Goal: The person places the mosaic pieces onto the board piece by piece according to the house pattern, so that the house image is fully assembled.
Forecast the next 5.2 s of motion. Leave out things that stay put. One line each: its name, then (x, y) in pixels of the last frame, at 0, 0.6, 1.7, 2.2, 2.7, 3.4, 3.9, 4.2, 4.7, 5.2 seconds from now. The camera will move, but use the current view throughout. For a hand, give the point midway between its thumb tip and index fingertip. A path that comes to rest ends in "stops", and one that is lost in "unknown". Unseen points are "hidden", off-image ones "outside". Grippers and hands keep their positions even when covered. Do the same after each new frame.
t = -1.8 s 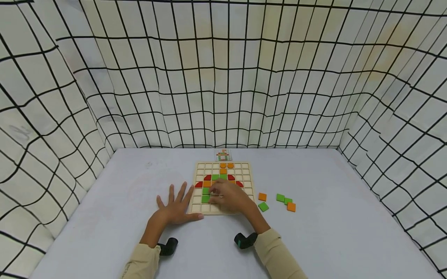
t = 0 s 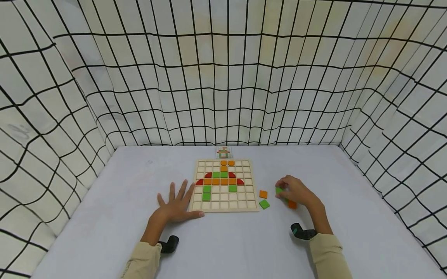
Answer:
green square tile: (279, 191) (279, 190) (253, 189) (237, 193) (233, 195) stops
right hand: (267, 191) (269, 191) (242, 190) (226, 194) (224, 196) (224, 196) (223, 196) (224, 195) (233, 191) (249, 194)

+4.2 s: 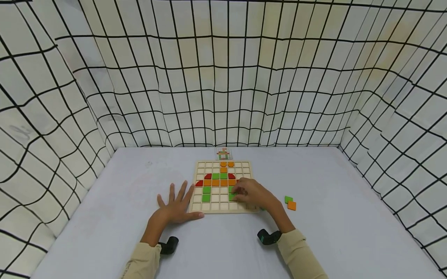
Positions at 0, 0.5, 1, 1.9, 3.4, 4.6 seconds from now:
green square tile: (263, 208) (263, 208) (263, 208) (265, 202) (213, 204) (206, 206)
right hand: (224, 196) (233, 192) (249, 195) (256, 202) (204, 204) (198, 206)

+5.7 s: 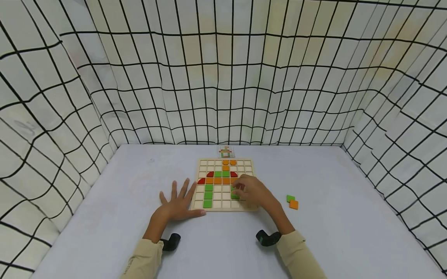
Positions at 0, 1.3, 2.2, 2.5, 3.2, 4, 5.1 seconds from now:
orange square tile: hidden (265, 191) (247, 190) (234, 193) (217, 203) stops
right hand: (224, 190) (256, 192) (237, 191) (225, 194) (209, 203) (209, 203) (227, 192)

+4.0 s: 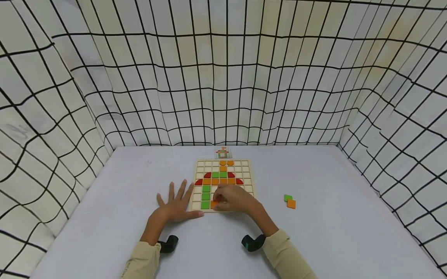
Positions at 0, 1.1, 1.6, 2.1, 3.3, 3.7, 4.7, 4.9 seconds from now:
orange square tile: (291, 204) (291, 204) (291, 204) (291, 204) (291, 197) (287, 195) (250, 197) (241, 198)
right hand: (206, 204) (224, 192) (247, 189) (272, 195) (280, 194) (277, 194) (240, 196) (231, 198)

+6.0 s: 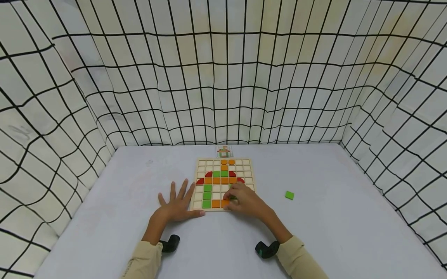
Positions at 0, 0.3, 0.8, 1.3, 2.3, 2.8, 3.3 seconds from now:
green square tile: (289, 195) (289, 195) (289, 195) hidden (290, 193) (280, 193) hidden
right hand: (216, 204) (216, 204) (226, 194) (257, 187) (280, 195) (272, 194) unknown

